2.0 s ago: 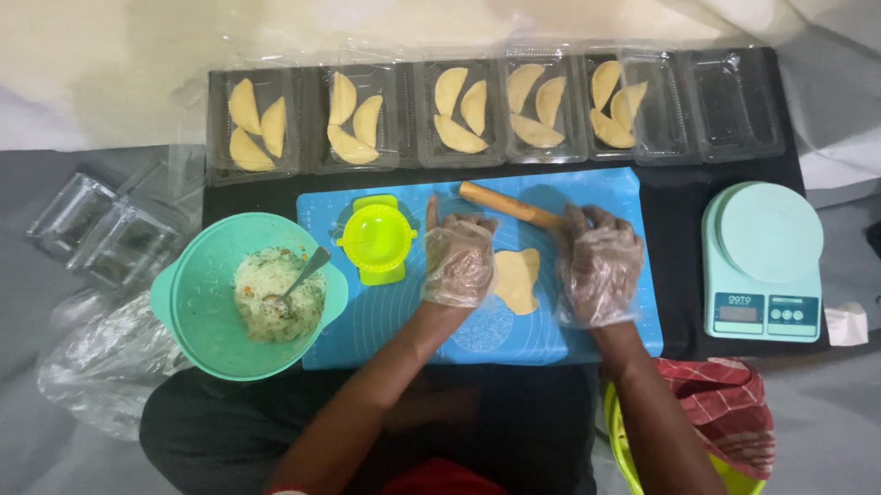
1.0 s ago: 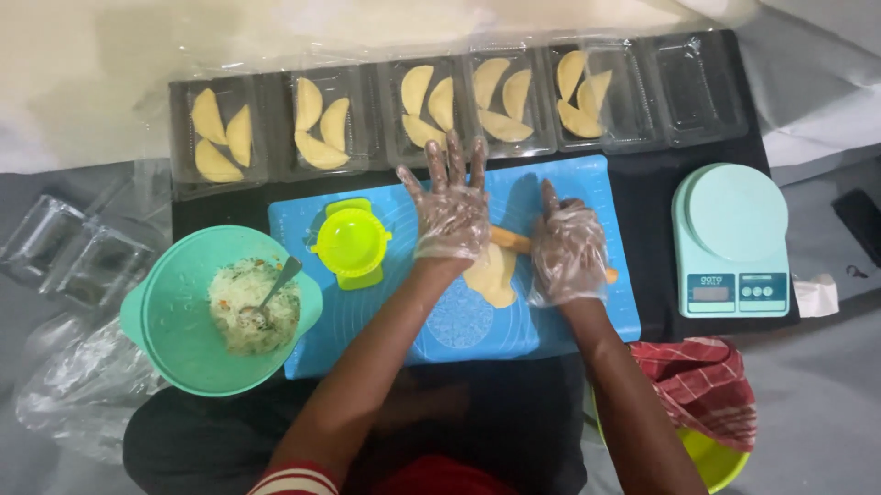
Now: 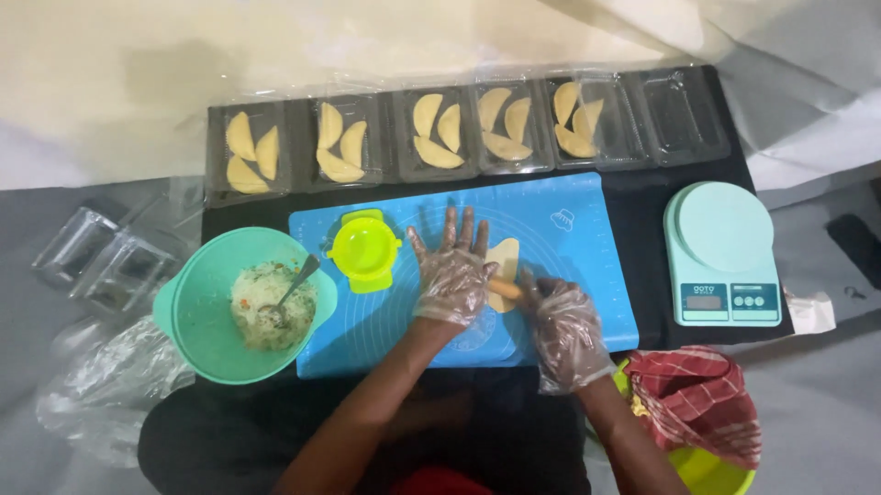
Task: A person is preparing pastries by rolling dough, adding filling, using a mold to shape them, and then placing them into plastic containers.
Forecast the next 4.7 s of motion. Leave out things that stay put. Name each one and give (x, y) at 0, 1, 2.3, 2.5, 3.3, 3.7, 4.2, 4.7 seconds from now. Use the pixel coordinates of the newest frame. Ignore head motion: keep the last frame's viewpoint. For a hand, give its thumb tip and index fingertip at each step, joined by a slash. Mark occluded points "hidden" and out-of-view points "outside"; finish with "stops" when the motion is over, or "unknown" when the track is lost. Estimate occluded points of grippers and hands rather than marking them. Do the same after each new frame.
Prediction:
wooden rolling pin: (516, 293) (537, 233) (540, 265) (535, 262) (534, 264) (522, 281) (503, 307) (526, 303)
left hand: (495, 264)/(486, 221) (509, 199)/(510, 160) (499, 257)/(514, 219) (506, 237)/(506, 198) (500, 235)/(504, 198) (473, 264)/(484, 230) (429, 308)/(465, 276) (461, 310)/(474, 284)
right hand: (529, 280)/(541, 277) (535, 249)/(559, 231) (544, 289)/(554, 271) (541, 267)/(551, 251) (527, 248)/(548, 249) (521, 282)/(536, 278) (511, 329)/(519, 313) (532, 326)/(519, 296)

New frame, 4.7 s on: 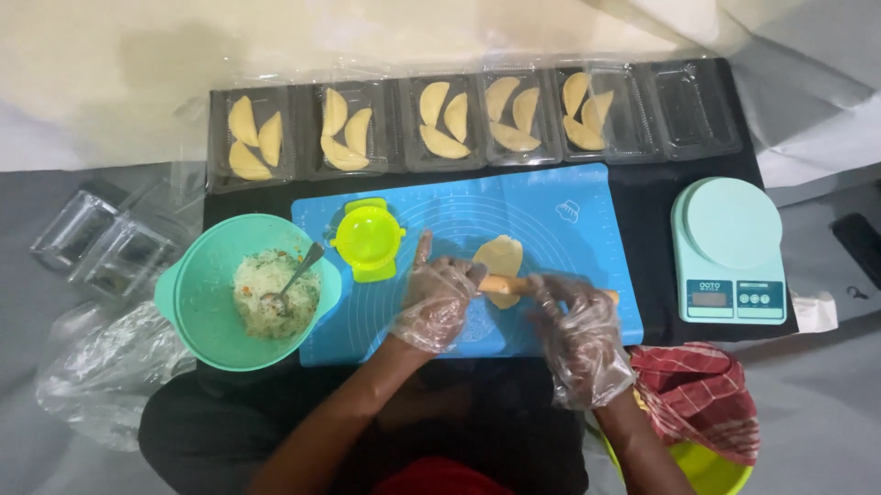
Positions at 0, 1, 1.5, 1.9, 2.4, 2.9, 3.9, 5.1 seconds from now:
wooden rolling pin: (529, 287) (493, 298) (444, 260) (439, 261) (442, 258) (462, 263) stops
flattened dough piece: (498, 269) (495, 266) (493, 271) (499, 268) (493, 260) (575, 297) hidden hidden
left hand: (464, 295)/(477, 269) (467, 338)/(467, 317) (436, 303)/(408, 303) (420, 300)/(391, 303) (417, 300)/(407, 276) (475, 381)/(464, 319) (599, 410)/(606, 402) (606, 409)/(611, 397)
right hand: (535, 312)/(522, 281) (481, 325)/(470, 308) (489, 299)/(493, 311) (511, 280)/(512, 274) (486, 285)/(512, 270) (584, 313)/(576, 302) (635, 406)/(639, 413) (621, 406)/(642, 390)

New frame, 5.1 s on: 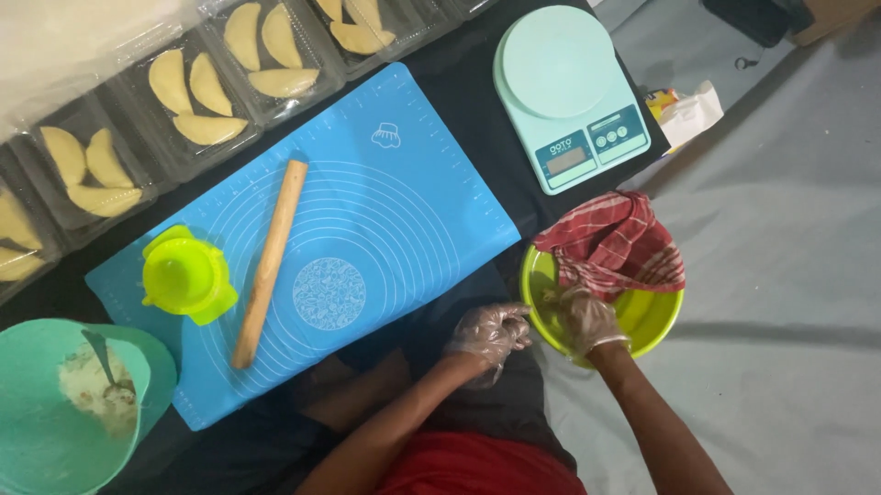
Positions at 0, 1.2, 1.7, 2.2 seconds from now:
small ragged dough lump: hidden hidden (632, 246) (688, 128)
left hand: (520, 327)/(525, 312) (578, 320)/(567, 321) (575, 313)/(575, 311) (490, 333)/(513, 318)
right hand: (551, 312)/(565, 287) (596, 322)/(588, 316) (633, 247)/(629, 250) (659, 146)/(660, 144)

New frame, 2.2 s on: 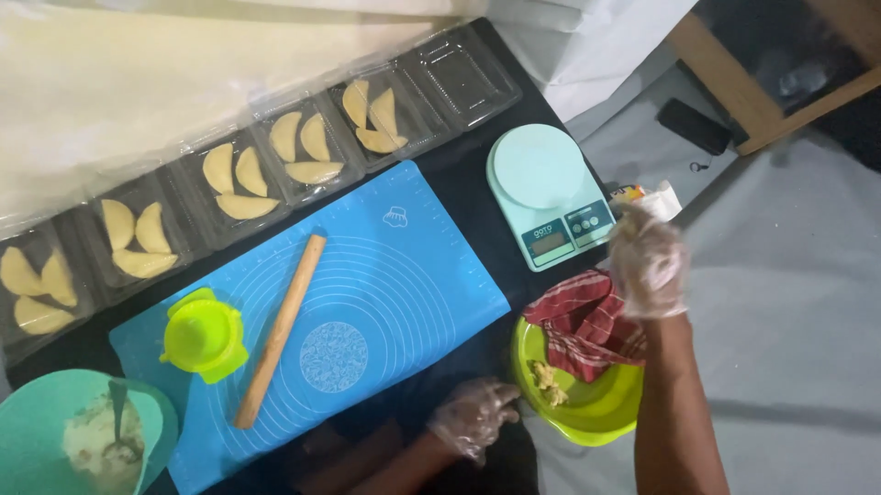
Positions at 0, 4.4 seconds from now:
small ragged dough lump: (633, 213) (527, 185)
left hand: (482, 399)/(502, 383) (513, 255)/(515, 229)

